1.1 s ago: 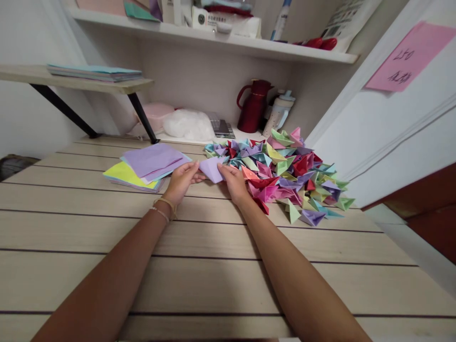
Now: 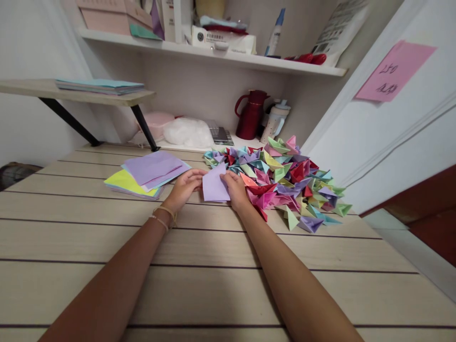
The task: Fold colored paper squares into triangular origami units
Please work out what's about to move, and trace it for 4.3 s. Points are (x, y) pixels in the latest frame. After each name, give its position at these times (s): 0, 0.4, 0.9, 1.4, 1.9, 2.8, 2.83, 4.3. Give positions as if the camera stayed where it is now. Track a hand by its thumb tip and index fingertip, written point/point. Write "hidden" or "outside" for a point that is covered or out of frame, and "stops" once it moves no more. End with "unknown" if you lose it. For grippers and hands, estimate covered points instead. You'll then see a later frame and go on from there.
purple origami paper: (215, 185) (218, 187) (214, 179) (208, 180) (208, 179) (210, 179) (210, 179) (217, 184)
left hand: (204, 183)/(206, 176) (214, 200)/(215, 194) (212, 184)/(209, 187) (205, 179)/(200, 175) (201, 176)/(196, 172) (205, 179)/(204, 178) (206, 178)/(204, 178) (212, 185)/(211, 175)
right hand: (221, 176)/(220, 177) (220, 180)/(216, 178) (216, 178)/(214, 179) (210, 180)/(208, 181) (211, 179)/(210, 179) (211, 183)/(208, 179) (210, 184)/(209, 179) (228, 187)/(216, 176)

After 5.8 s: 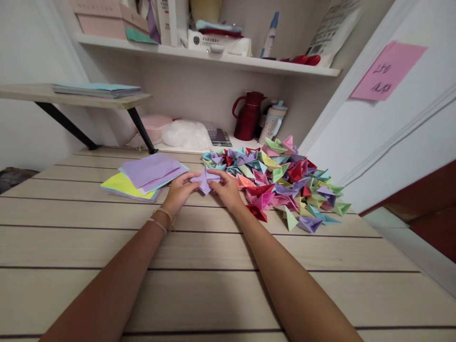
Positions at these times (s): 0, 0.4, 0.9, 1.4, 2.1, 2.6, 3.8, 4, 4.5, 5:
left hand: (202, 183)/(201, 175) (206, 186)/(200, 176) (204, 178)/(200, 180) (204, 178)/(201, 187) (205, 180)/(202, 183) stops
right hand: (210, 183)/(207, 173) (206, 183)/(207, 174) (210, 177)/(208, 180) (213, 174)/(211, 184) (207, 182)/(205, 185) (209, 180)/(206, 185) stops

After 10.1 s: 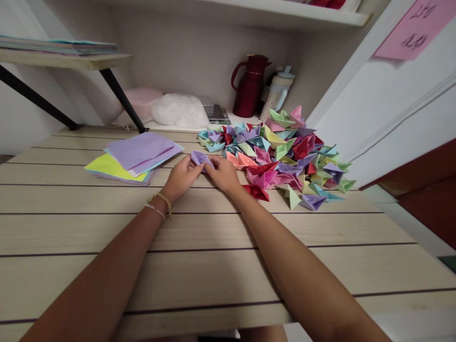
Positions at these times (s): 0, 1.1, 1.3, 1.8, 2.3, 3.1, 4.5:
purple origami paper: (200, 159) (198, 161) (201, 163) (198, 168) (204, 163) (203, 162) (199, 160)
left hand: (205, 166)/(204, 165) (200, 164)/(200, 170) (200, 165)/(204, 167) (198, 165)/(203, 163) (204, 159)/(206, 159) (201, 158)/(199, 161) (196, 154)/(195, 158)
right hand: (205, 164)/(201, 162) (201, 167)/(201, 166) (205, 164)/(202, 160) (205, 167)/(195, 158) (209, 162)/(202, 155) (209, 154)/(208, 154) (209, 152)/(203, 153)

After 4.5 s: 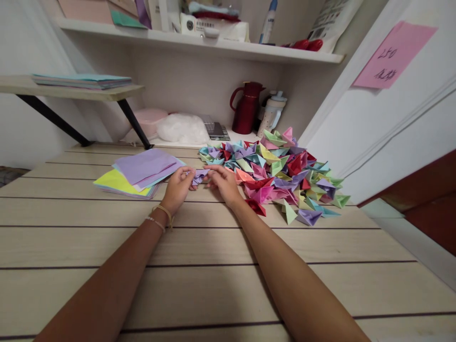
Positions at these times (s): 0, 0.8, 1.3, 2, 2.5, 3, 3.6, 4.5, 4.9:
purple origami paper: (200, 176) (204, 176) (200, 174) (203, 175) (200, 174) (193, 172) (193, 174) (196, 163) (197, 164)
left hand: (197, 170)/(197, 174) (201, 170)/(202, 183) (198, 170)/(196, 169) (200, 175)/(196, 172) (208, 184)/(206, 175) (204, 176)/(204, 178) (204, 177)/(202, 172) (193, 167)/(189, 171) (187, 164)/(195, 172)
right hand: (209, 169)/(204, 169) (211, 169)/(208, 165) (207, 171)/(205, 182) (204, 174)/(205, 184) (211, 167)/(212, 183) (207, 171)/(208, 186) (207, 172)/(202, 167) (211, 169)/(207, 170) (210, 170)/(206, 172)

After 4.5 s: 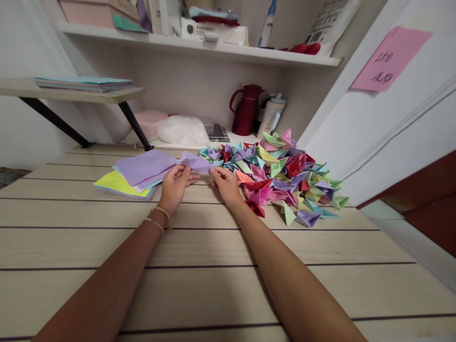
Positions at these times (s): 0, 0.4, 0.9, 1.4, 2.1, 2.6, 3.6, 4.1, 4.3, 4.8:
purple origami paper: (196, 164) (196, 165) (198, 168) (196, 167) (199, 174) (198, 167) (200, 169) (201, 170) (201, 171) (197, 172)
left hand: (192, 168)/(189, 172) (187, 165)/(194, 173) (191, 168)/(201, 177) (186, 165)/(200, 173) (193, 169)/(201, 169) (195, 176)/(197, 165) (195, 173)/(192, 169) (194, 178)/(193, 170) (196, 178)/(195, 169) (191, 171)/(188, 168)
right hand: (211, 170)/(207, 172) (209, 171)/(206, 173) (212, 169)/(208, 178) (206, 173)/(202, 165) (210, 173)/(221, 171) (212, 172)/(211, 166) (210, 175)/(207, 168) (212, 174)/(208, 167) (210, 176)/(207, 165) (204, 179)/(202, 169)

